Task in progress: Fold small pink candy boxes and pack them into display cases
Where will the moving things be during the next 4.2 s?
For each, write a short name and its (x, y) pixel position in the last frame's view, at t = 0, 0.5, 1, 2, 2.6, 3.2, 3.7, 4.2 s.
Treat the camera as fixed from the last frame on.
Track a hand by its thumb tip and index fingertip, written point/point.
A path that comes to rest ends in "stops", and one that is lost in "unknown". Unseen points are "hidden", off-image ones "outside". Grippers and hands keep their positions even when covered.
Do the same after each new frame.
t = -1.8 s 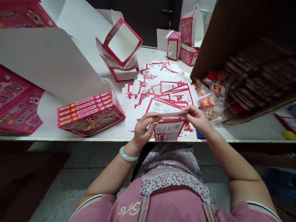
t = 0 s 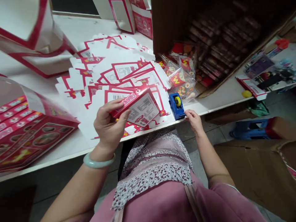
small pink candy box: (138, 107) (141, 111) (135, 112) outside outside stops
small pink candy box: (117, 98) (117, 98) (117, 98) (117, 98) (117, 113) (102, 91) (123, 99) hidden
left hand: (130, 110)/(121, 103) (136, 116)/(132, 100) (104, 119)/(103, 101) outside (115, 103)/(119, 102) (100, 98)/(108, 84) (115, 110)/(114, 105) unknown
right hand: (183, 111)/(182, 113) (161, 115)/(157, 113) (160, 111)/(160, 102) (152, 110)/(150, 105) (147, 106)/(146, 98) (127, 92)/(129, 79) (133, 99)/(134, 100) (190, 85)/(192, 82)

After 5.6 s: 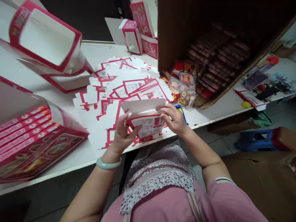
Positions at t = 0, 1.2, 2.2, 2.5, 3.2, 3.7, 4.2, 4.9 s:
small pink candy box: (146, 120) (139, 131) (149, 119) (145, 119) (148, 125) (141, 118) (142, 125) (145, 128)
left hand: (141, 128)/(123, 114) (132, 134)/(131, 132) (141, 125)/(131, 121) (140, 123)/(132, 119) (141, 127)/(147, 113) (110, 124)/(100, 118) (131, 126)/(128, 117) (131, 127)/(134, 122)
right hand: (161, 115)/(157, 109) (157, 128)/(152, 126) (185, 122)/(186, 123) (187, 123)/(186, 125) (152, 124)/(147, 114) (171, 116)/(169, 111) (155, 108)/(152, 107) (156, 118)/(156, 116)

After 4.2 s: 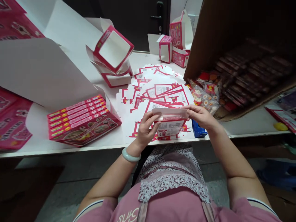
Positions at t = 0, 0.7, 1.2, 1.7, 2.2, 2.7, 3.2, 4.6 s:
small pink candy box: (169, 122) (171, 125) (171, 126) (171, 128) (170, 119) (172, 118) (173, 123) (91, 98)
small pink candy box: (157, 107) (157, 107) (157, 107) (157, 107) (157, 107) (157, 107) (157, 107) (167, 123)
left hand: (160, 121)/(161, 113) (161, 122)/(165, 118) (166, 129)/(167, 121) (163, 129)/(165, 125) (163, 120)/(159, 114) (163, 121)/(162, 115) (168, 125)/(178, 115) (98, 97)/(88, 96)
right hand: (185, 109)/(180, 108) (183, 119)/(182, 117) (182, 126)/(183, 123) (182, 128)/(180, 126) (207, 127)/(206, 124) (205, 133)/(205, 135) (176, 120)/(173, 110) (179, 124)/(181, 115)

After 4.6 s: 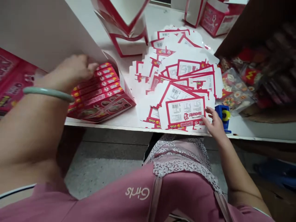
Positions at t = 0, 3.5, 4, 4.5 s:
small pink candy box: (186, 112) hidden hidden (205, 121)

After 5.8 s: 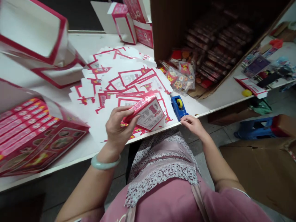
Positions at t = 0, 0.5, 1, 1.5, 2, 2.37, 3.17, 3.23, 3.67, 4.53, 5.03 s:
small pink candy box: (146, 112) (144, 112) (145, 106) (130, 119) (128, 124) (135, 122) (139, 111) (139, 113) (138, 108) outside outside
left hand: (140, 116)/(136, 110) (135, 113)/(141, 102) (133, 118)/(112, 101) (117, 122)/(109, 112) (123, 125)/(122, 123) (130, 123)/(123, 119) (134, 118)/(123, 109) (134, 118)/(124, 110) (137, 116)/(142, 104) outside outside
right hand: (181, 121)/(181, 124) (149, 107)/(150, 88) (158, 86)/(162, 93) (151, 109)/(149, 105) (147, 116)/(147, 114) (158, 116)/(154, 106) (183, 119)/(184, 122) (179, 119)/(177, 121) (144, 107)/(145, 86) (28, 124)/(4, 112) (17, 136)/(19, 125)

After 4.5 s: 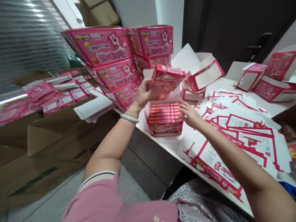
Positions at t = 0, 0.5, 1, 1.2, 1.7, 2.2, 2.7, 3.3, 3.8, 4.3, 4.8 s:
small pink candy box: (166, 81) (169, 98) (177, 102) (171, 102) stops
small pink candy box: (227, 159) (227, 159) (227, 159) (225, 158) (235, 166) (241, 153) (236, 141) (245, 128) (228, 137) (294, 181) (285, 190)
clear candy packet: outside outside outside outside outside outside outside outside (284, 178) hidden hidden
left hand: (161, 87)/(158, 83) (166, 102)/(167, 99) (180, 102)/(175, 100) (203, 124)/(204, 116) (234, 158)/(241, 156) (235, 152)/(228, 136) (233, 143)/(225, 132) (228, 141)/(244, 123) (222, 146)/(239, 139) (254, 173)/(257, 144) (260, 171)/(259, 157)
right hand: (179, 114)/(177, 105) (166, 113)/(168, 108) (226, 143)/(221, 137) (244, 171)/(246, 162) (264, 172)/(275, 171) (241, 159)/(240, 148) (248, 145)/(245, 141) outside outside outside outside

